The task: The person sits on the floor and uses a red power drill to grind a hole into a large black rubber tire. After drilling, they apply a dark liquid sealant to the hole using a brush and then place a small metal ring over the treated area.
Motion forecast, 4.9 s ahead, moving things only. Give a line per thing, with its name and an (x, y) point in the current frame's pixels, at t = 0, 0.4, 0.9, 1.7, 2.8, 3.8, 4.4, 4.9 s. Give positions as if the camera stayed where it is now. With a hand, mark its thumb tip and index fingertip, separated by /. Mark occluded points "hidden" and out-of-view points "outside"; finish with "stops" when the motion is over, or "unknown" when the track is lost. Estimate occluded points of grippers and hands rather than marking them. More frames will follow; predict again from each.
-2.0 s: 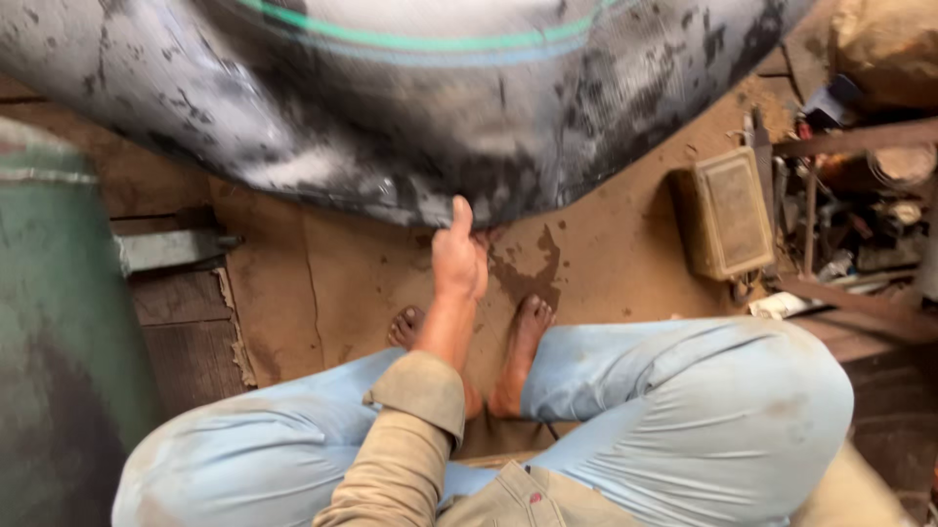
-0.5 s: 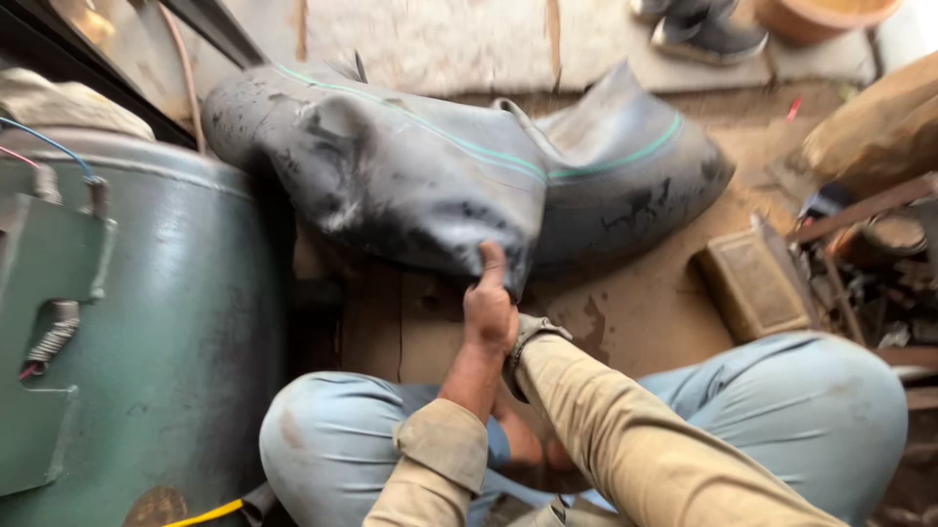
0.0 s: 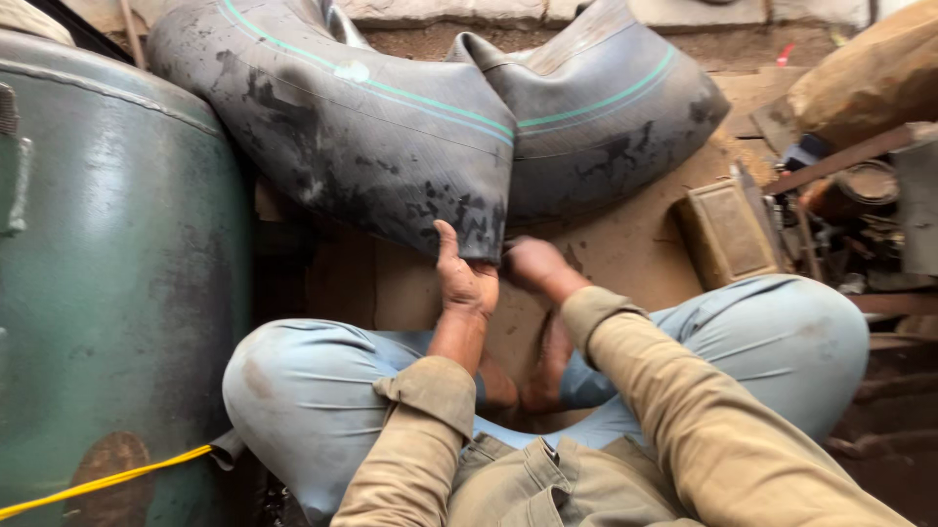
large black rubber inner tube: (432, 135) (454, 128) (442, 102) (454, 119) (442, 128) (442, 128) (442, 118) (441, 133)
red power drill: hidden outside outside outside outside (607, 299) (597, 286) (568, 285)
left hand: (436, 224)/(465, 205) (443, 199)/(471, 180) (425, 163)/(445, 148) (448, 175)/(451, 172) (434, 184)/(451, 185) (433, 207)/(452, 190) (434, 205)/(461, 188) (432, 209)/(461, 195)
right hand: (501, 267)/(505, 258) (574, 222)/(571, 208) (622, 122)/(613, 126) (924, 210)/(889, 201) outside (660, 299)/(592, 314) (654, 288)/(602, 315) (635, 283)/(588, 312)

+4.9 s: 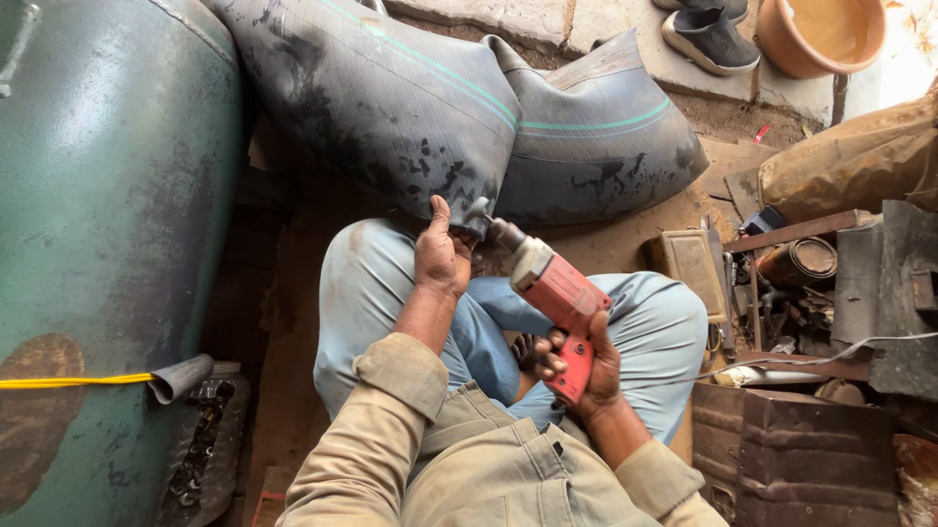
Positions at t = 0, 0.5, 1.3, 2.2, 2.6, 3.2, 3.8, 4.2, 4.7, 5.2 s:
red power drill: (558, 296) (553, 288) (553, 282) (556, 283) (563, 284) (568, 292) (573, 287) (567, 277) stops
right hand: (610, 315)/(560, 333) (599, 311)/(555, 335) (595, 302)/(554, 326) (596, 302)/(555, 327) (598, 300)/(558, 323) (602, 306)/(564, 333) (612, 306)/(571, 329) (605, 292)/(565, 317) stops

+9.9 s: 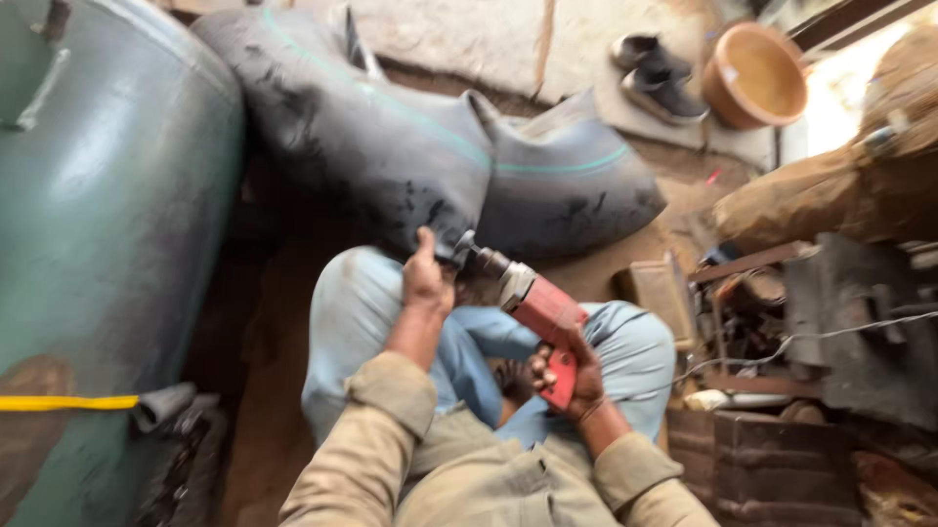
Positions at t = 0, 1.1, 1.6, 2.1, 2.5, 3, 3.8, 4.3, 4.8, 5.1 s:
left hand: (426, 233)/(453, 231) (420, 232)/(444, 232) (419, 233)/(443, 231) (420, 233)/(446, 232) (420, 233)/(447, 234) (424, 245)/(438, 254) (425, 244)/(440, 252) stops
right hand: (583, 333)/(549, 352) (584, 323)/(550, 346) (571, 311)/(536, 333) (575, 322)/(541, 348) (575, 322)/(541, 347) (583, 332)/(547, 359) (582, 322)/(549, 352) (584, 318)/(550, 338) (580, 314)/(546, 337) (588, 317)/(552, 334)

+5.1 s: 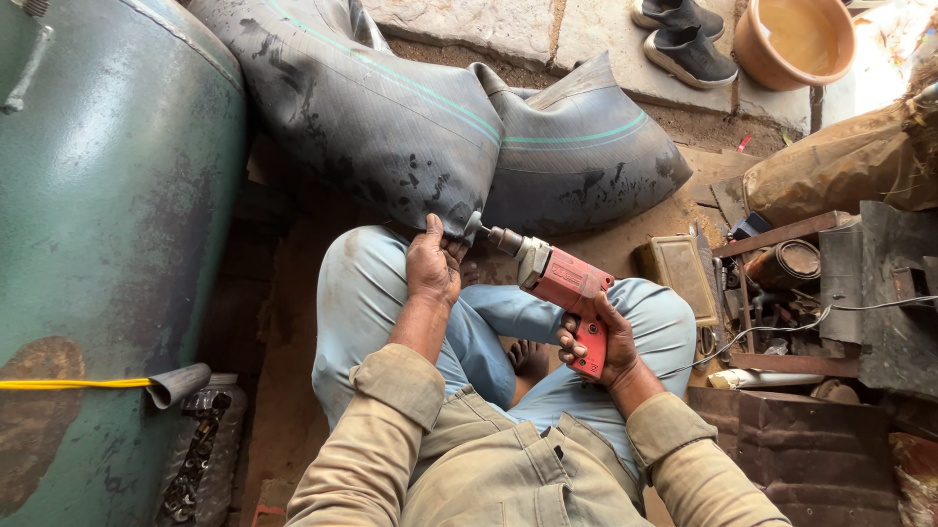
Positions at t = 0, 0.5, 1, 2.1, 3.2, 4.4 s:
red power drill: (567, 283) (559, 275) (551, 272) (566, 272) (563, 264) (559, 271)
right hand: (605, 293)/(567, 309) (596, 285)/(560, 310) (589, 282)/(553, 305) (604, 283)/(572, 311) (601, 274)/(567, 303) (597, 278)/(562, 307)

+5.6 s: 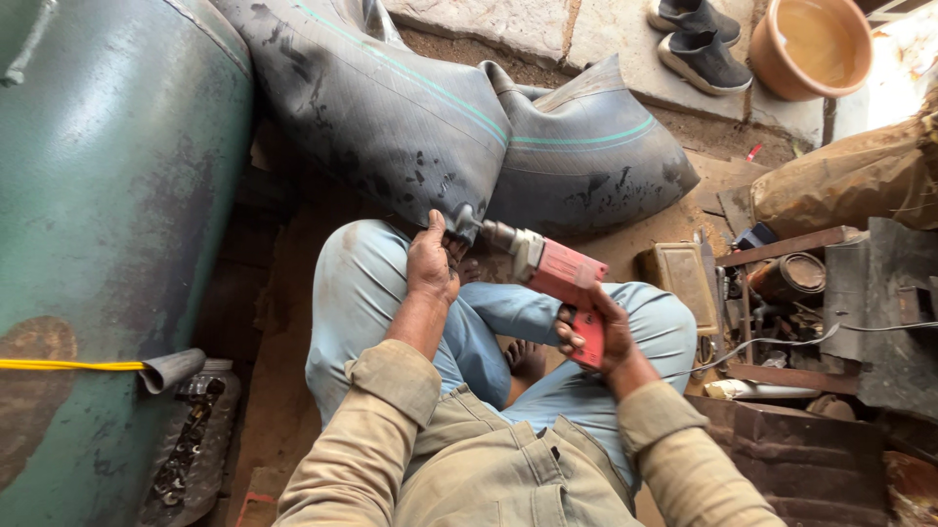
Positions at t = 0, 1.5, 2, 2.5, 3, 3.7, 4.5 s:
red power drill: (564, 275) (593, 271) (609, 284) (579, 312) (573, 312) (568, 310) (558, 306)
left hand: (432, 209)/(451, 217) (422, 187)/(448, 178) (482, 235)/(473, 227) (487, 243)/(481, 241) (487, 242)/(479, 241) (483, 242)/(476, 242) (482, 248)/(484, 241)
right hand: (601, 284)/(564, 307) (633, 286)/(590, 299) (646, 308)/(599, 317) (620, 334)/(574, 350) (613, 333)/(569, 354) (609, 331)/(564, 350) (602, 329)/(561, 345)

